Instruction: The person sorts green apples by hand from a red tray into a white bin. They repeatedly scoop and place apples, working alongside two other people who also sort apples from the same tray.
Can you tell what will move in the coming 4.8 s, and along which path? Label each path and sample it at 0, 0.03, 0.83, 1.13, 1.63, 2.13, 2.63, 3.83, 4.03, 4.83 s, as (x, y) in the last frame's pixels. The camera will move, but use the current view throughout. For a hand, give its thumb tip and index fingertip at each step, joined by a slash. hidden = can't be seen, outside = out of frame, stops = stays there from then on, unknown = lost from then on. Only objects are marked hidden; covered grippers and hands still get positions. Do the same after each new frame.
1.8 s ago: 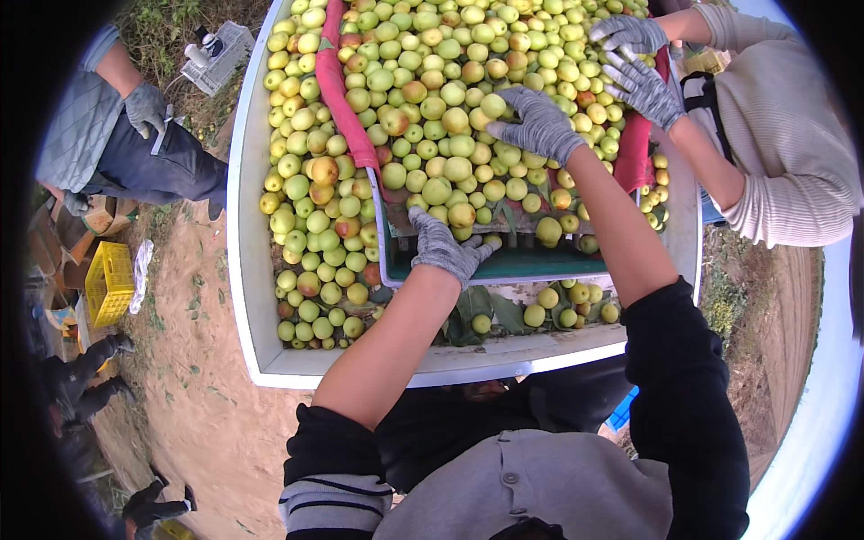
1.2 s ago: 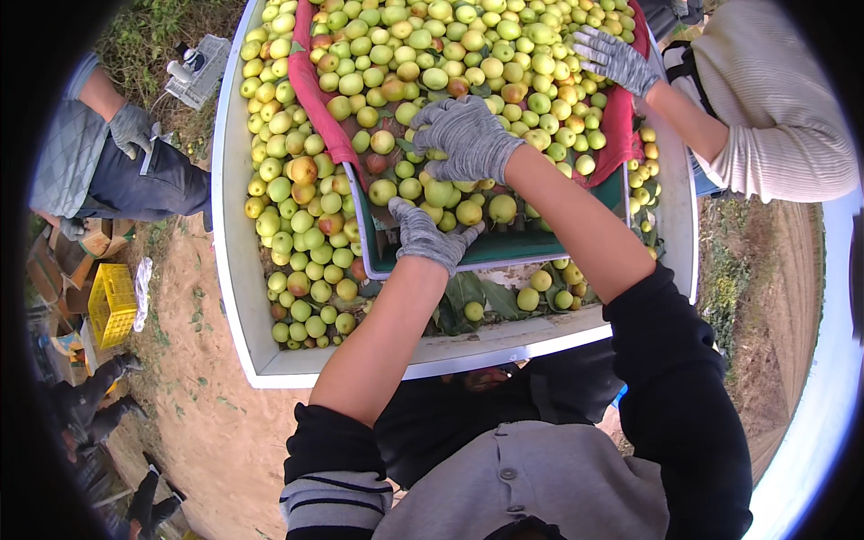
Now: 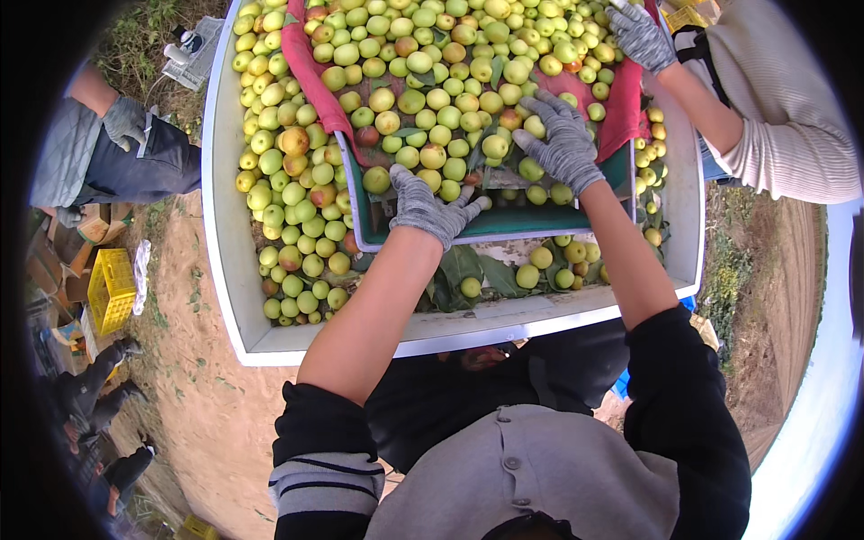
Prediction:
small reddish-brown apple: (510, 119) (510, 119) (697, 263) hidden hidden hidden hidden hidden hidden hidden
right hand: (525, 127)/(535, 95) (517, 128)/(524, 98) (685, 268)/(695, 251) (663, 232)/(678, 196) (510, 54)/(520, 34) (432, 31)/(441, 6) (321, 66)/(323, 53) (518, 66)/(534, 31) (501, 27)/outside (528, 126)/(544, 97)

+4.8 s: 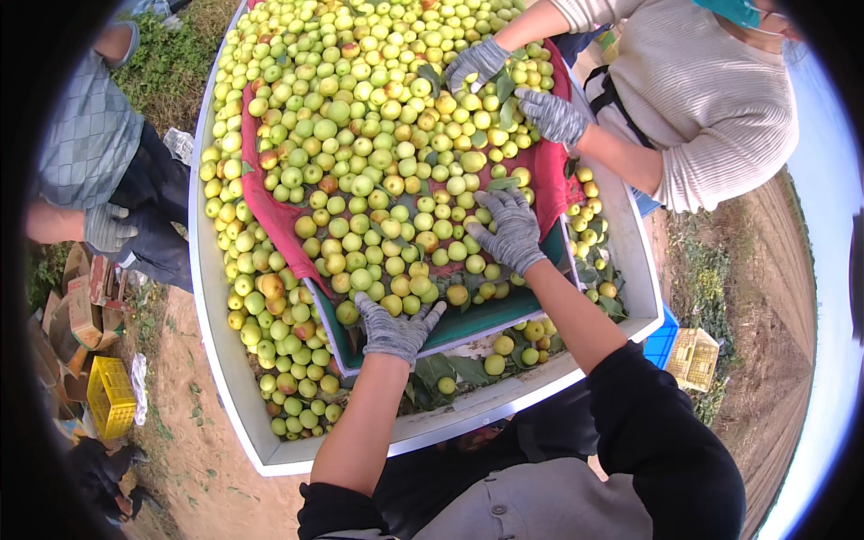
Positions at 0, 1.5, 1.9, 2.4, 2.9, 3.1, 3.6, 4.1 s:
right hand: (469, 227)/(478, 195) (348, 234)/(334, 208) (367, 211)/(367, 196) (405, 210)/(405, 196) (674, 349)/(683, 339) (652, 328)/(655, 315) (397, 211)/(387, 200) (332, 245)/(313, 236)

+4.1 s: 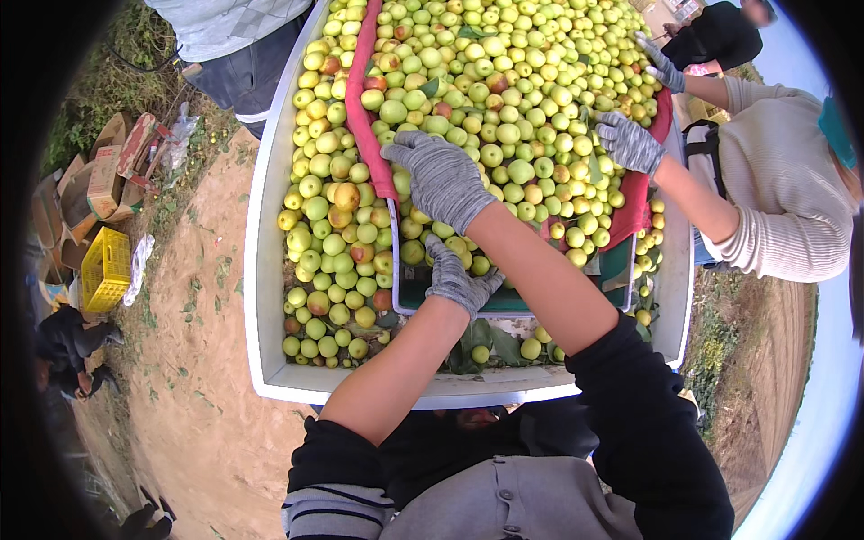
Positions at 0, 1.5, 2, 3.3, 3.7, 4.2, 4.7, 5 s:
left hand: (425, 231)/(463, 234) (430, 233)/(466, 239) (452, 228)/(468, 236) (397, 191)/(376, 148) (388, 227)/(372, 177) (384, 229)/(375, 179) (387, 231)/(378, 189) (400, 233)/(402, 189)
right hand: (419, 178)/(403, 163) (510, 139)/(487, 120) (457, 222)/(420, 205) (684, 400)/(693, 391) (635, 352)/(647, 335) (632, 322)/(631, 320) stops

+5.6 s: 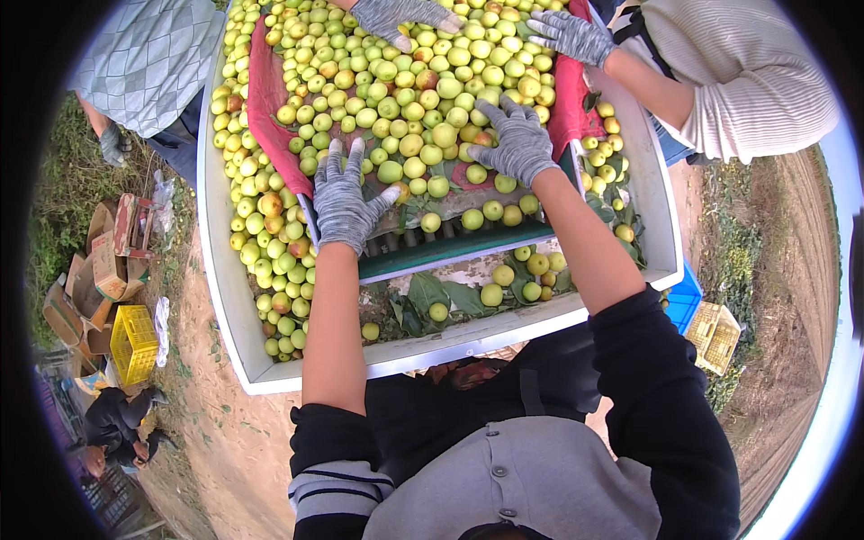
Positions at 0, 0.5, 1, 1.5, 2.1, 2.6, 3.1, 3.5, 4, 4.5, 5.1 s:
left hand: (393, 193)/(356, 141) (396, 224)/(369, 154) (392, 214)/(354, 151) (390, 214)/(359, 158) (386, 213)/(347, 152) (385, 218)/(361, 157) (383, 213)/(355, 152) (385, 217)/(351, 155) (383, 211)/(352, 154) (388, 214)/(378, 169) (382, 202)/(360, 161)
right hand: (474, 152)/(484, 107) (467, 169)/(469, 135) (422, 177)/(416, 144) (466, 133)/(468, 103) (436, 133)/(430, 109) (482, 138)/(490, 104) (460, 84)/(482, 57) (450, 160)/(448, 126) (375, 148)/(369, 112) (415, 101)/(408, 88) (403, 114)/(394, 90)

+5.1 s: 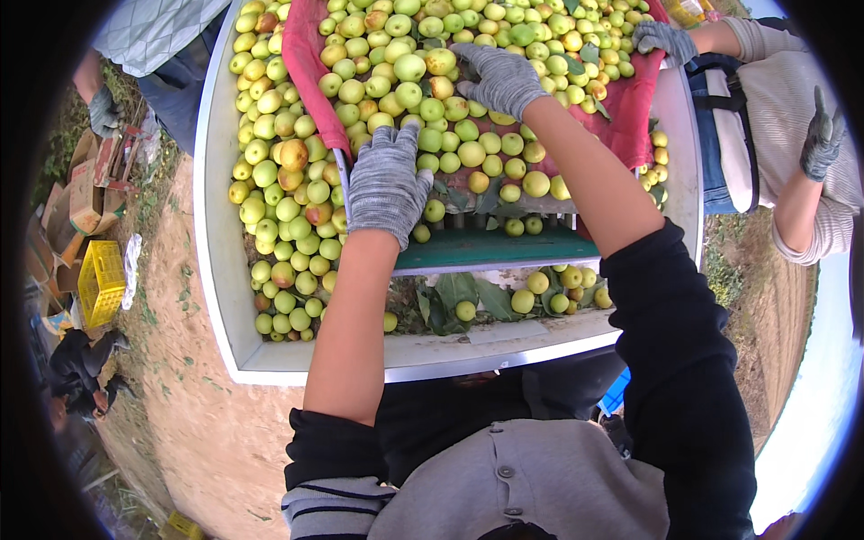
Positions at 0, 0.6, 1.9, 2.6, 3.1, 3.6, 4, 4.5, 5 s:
left hand: (425, 176)/(410, 123) (417, 171)/(406, 111) (425, 182)/(423, 131) (421, 182)/(389, 115) (424, 202)/(409, 128) (419, 204)/(395, 119) (421, 204)/(395, 124) (421, 202)/(396, 132) (413, 192)/(391, 127)
right hand: (460, 82)/(456, 53) (466, 94)/(455, 84) (583, 200)/(585, 161) (357, 114)/(343, 84) (461, 31)/(478, 1) (536, 85)/(553, 57) (517, 125)/(509, 96) (508, 76)/(498, 54) (634, 84)/(632, 18)

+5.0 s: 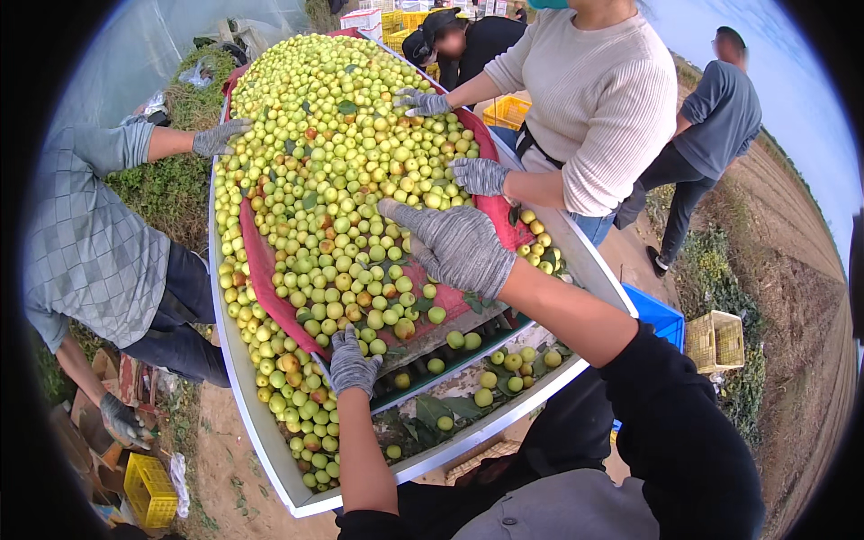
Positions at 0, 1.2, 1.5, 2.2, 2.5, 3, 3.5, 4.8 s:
left hand: (378, 363)/(345, 326) (373, 353)/(361, 332) (374, 351)/(363, 333) (375, 352)/(349, 319) (381, 358)/(350, 316) (387, 357)/(355, 314) (386, 358)/(364, 326) (396, 359)/(362, 328)
right hand: (421, 234)/(396, 199) (394, 286)/(389, 281) (440, 284)/(443, 271) (447, 305)/(427, 293) (359, 307)/(355, 290) (456, 280)/(436, 262) (390, 302)/(377, 294) (472, 251)/(462, 236)

